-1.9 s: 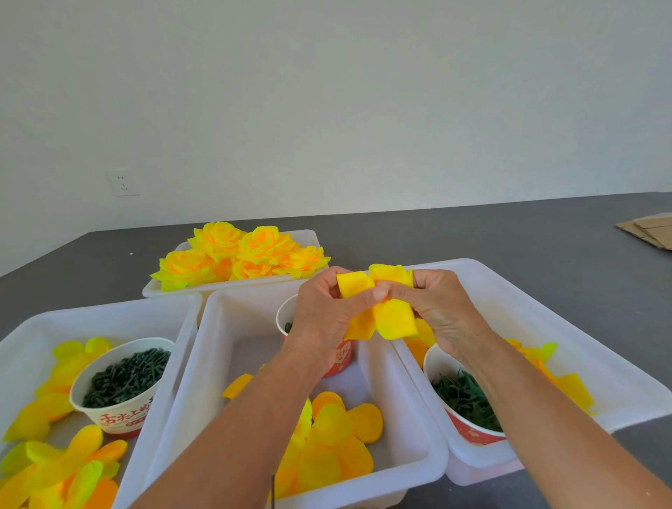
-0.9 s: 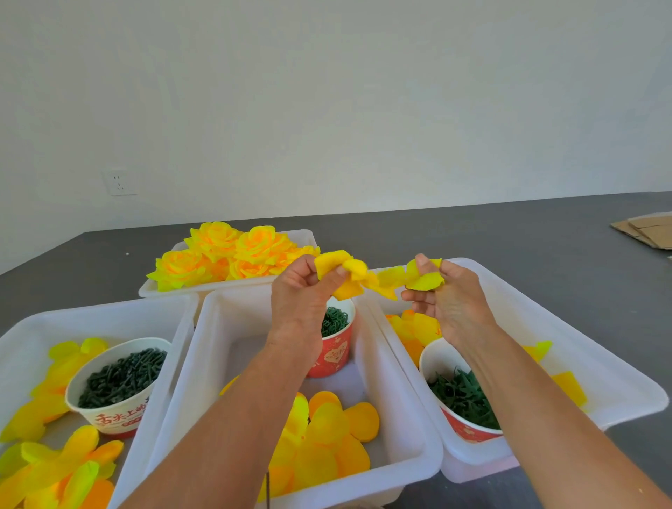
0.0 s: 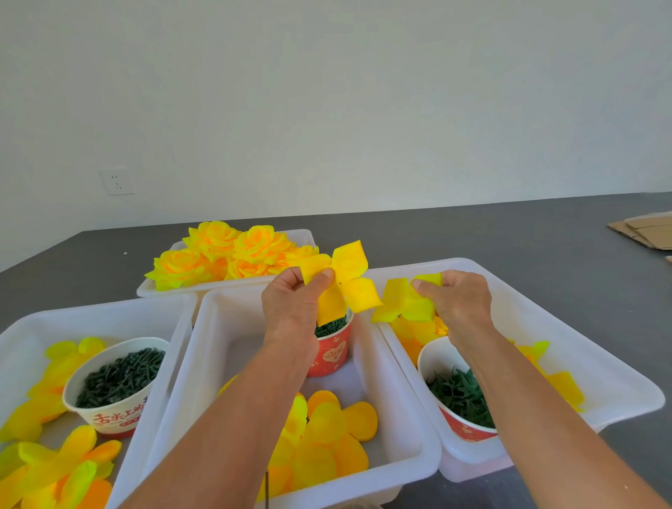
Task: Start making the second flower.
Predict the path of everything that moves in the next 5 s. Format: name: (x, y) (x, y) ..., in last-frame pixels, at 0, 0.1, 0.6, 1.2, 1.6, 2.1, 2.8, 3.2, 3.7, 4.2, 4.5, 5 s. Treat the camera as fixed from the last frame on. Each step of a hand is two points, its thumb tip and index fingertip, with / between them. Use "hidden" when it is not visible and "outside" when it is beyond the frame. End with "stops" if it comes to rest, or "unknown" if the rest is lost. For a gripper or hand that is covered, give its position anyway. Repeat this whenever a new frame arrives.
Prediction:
yellow four-petal fabric piece: (340, 282) (342, 283) (344, 285) (347, 292) (363, 301) (450, 281) hidden hidden hidden hidden hidden hidden
greenish-yellow four-petal fabric piece: (407, 299) (406, 304) (416, 316) (411, 324) (411, 324) hidden hidden hidden hidden hidden hidden hidden
small green plastic tube: hidden hidden hidden hidden hidden hidden hidden hidden hidden hidden (144, 326) (122, 343)
left hand: (333, 267)/(330, 262) (334, 268)/(333, 263) (336, 269)/(336, 265) (338, 272)/(338, 271) (357, 280)/(356, 277) (349, 273)/(353, 284) (331, 266)/(333, 277) (235, 273)/(241, 286) (121, 380)/(115, 363) (98, 362)/(110, 349) (141, 336)/(143, 324) (98, 342)/(112, 338)
right hand: (412, 277)/(436, 296) (412, 289)/(437, 303) (443, 304)/(439, 288) (422, 286)/(429, 275) (377, 287)/(377, 291) (466, 283)/(480, 265) (420, 269)/(414, 273) (309, 286)/(301, 293) (247, 342)/(238, 355) (253, 341)/(246, 356) (257, 337)/(248, 352) (216, 294)/(195, 306)

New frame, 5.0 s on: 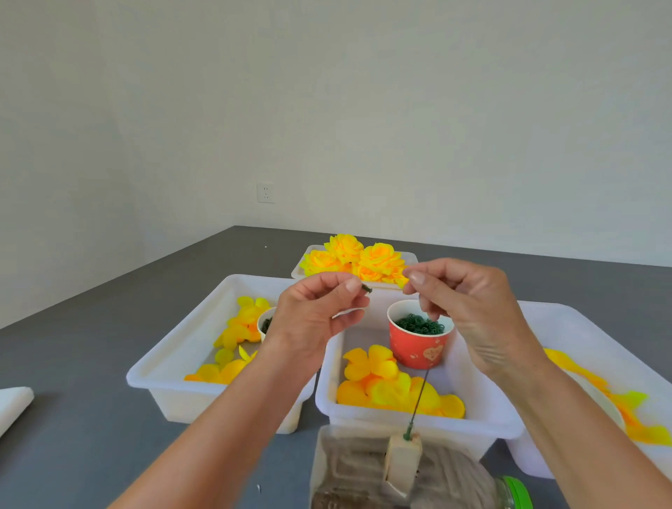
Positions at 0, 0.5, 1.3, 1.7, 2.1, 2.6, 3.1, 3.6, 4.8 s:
small green plastic tube: (365, 288) (407, 333) (458, 354) (443, 356) (432, 360) (429, 363) (433, 354) (420, 391) (414, 414)
left hand: (358, 284)/(359, 285) (406, 321)/(410, 329) (427, 389)/(431, 392) (427, 390)/(432, 395) (429, 390)/(434, 396) (431, 393)/(434, 396) (428, 390)/(431, 398) (419, 410)/(418, 404) (360, 358)/(362, 363)
right hand: (410, 274)/(403, 277) (403, 335)/(402, 326) (459, 368)/(454, 348) (439, 361)/(442, 348) (438, 369)/(427, 348) (431, 370)/(424, 351) (423, 370)/(427, 349) (411, 397)/(415, 383) (404, 432)/(410, 431)

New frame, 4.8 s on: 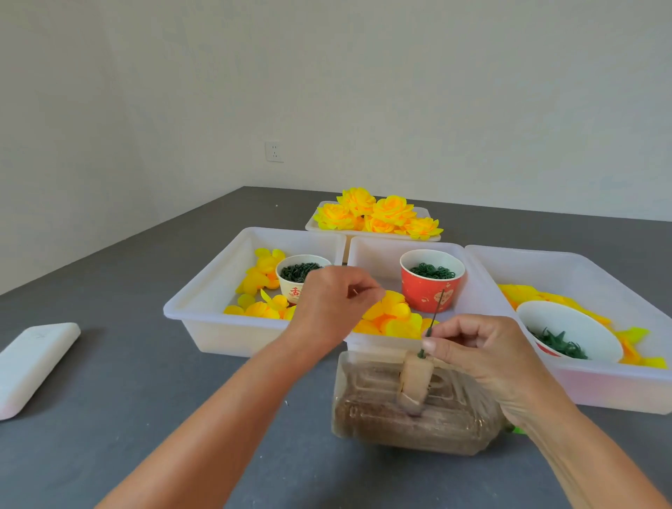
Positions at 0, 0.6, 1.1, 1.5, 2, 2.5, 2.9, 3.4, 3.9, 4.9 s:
yellow-green rounded petal layer: hidden hidden (293, 303) (302, 274) (323, 254) (432, 210) (459, 231) (453, 258) (441, 283) (446, 286)
left hand: (378, 290)/(380, 294) (291, 316)/(308, 313) (300, 285)/(296, 283) (300, 267)/(298, 267) (313, 243)/(315, 243) (407, 206)/(410, 196) (440, 231)/(444, 220) (428, 249)/(435, 241) (421, 276)/(426, 272) (428, 277)/(430, 271)
right hand: (419, 350)/(425, 346) (417, 350)/(420, 342) (418, 350)/(424, 346) (418, 349)/(422, 342) (441, 319)/(428, 306) (442, 227)/(450, 200) (458, 235)/(460, 228) (457, 258)/(453, 251) (444, 285)/(433, 280) (456, 294)/(440, 283)

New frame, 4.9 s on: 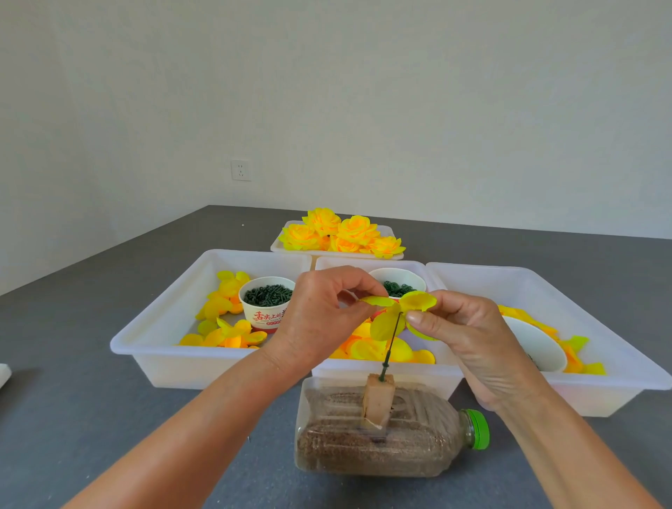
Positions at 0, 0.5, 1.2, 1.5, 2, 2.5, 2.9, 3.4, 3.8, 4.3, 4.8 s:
yellow-green rounded petal layer: (399, 311) (396, 310) (394, 320) (390, 340) (385, 363) (387, 362) (382, 377) stops
left hand: (384, 301)/(386, 295) (380, 302)/(384, 295) (383, 316)/(392, 305) (379, 327)/(385, 322) (372, 348)/(379, 347) (378, 351)/(385, 341) (370, 357)/(375, 371) (348, 365)/(366, 364) (357, 338)/(376, 327) (392, 363)/(392, 358) (364, 290)/(370, 294)
right hand: (409, 318)/(396, 307) (405, 319)/(393, 305) (394, 324)/(390, 311) (401, 333)/(396, 330) (395, 357)/(390, 356) (398, 356)/(394, 354) (400, 366)/(392, 371) (418, 372)/(397, 363) (449, 371)/(406, 351) (428, 324)/(403, 317) (411, 282)/(403, 279)

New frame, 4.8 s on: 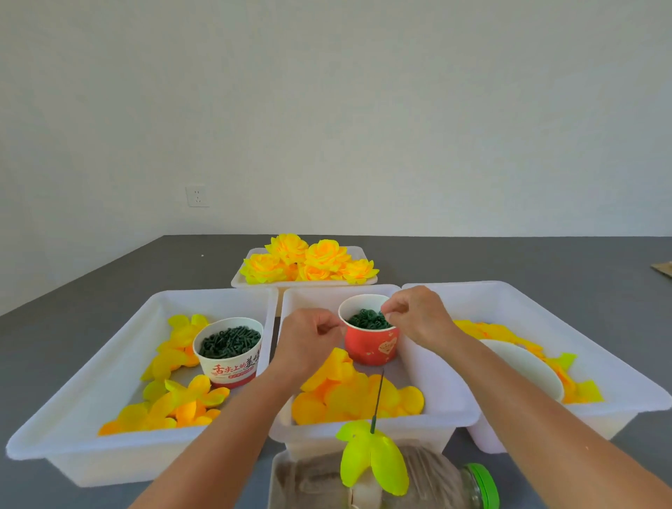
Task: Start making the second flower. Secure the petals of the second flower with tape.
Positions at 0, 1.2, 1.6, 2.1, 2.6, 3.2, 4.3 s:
small green plastic ring cap: hidden hidden (362, 321) (362, 294) (372, 291) (379, 325) (396, 359)
left hand: (339, 328)/(346, 335) (333, 333)/(341, 336) (333, 331)/(341, 336) (334, 326)/(343, 330) (364, 286)/(371, 283) (375, 321)/(383, 330) (390, 386)/(391, 385)
right hand: (390, 313)/(381, 309) (364, 320)/(363, 322) (363, 317)/(362, 311) (361, 295)/(363, 286) (376, 289)/(366, 280) (372, 342)/(372, 314) (398, 377)/(390, 351)

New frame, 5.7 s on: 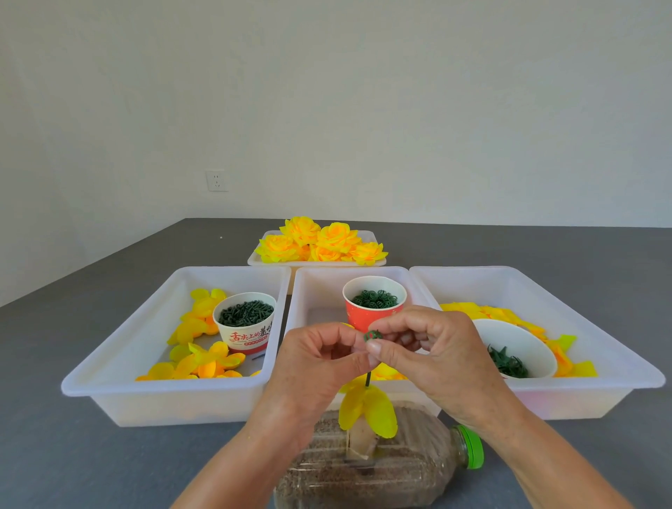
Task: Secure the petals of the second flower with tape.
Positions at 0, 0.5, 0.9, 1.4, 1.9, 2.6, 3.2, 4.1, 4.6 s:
small green plastic ring cap: (373, 337) (373, 344) (369, 367) (367, 382) (366, 388) (369, 388) (366, 393) (360, 391) (366, 391)
left hand: (386, 358)/(380, 356) (361, 349)/(370, 348) (366, 359)/(373, 356) (366, 373)/(370, 363) (364, 377)/(371, 384) (367, 383)/(371, 389) (360, 372)/(366, 374) (353, 379)/(363, 378) (363, 374)/(373, 374)
right hand: (364, 348)/(364, 331) (362, 354)/(366, 345) (362, 383)/(362, 372) (364, 384)/(362, 374) (360, 393)/(366, 391) (363, 390)/(366, 393) (371, 376)/(369, 380) (356, 388)/(366, 389) (366, 390)/(368, 385)

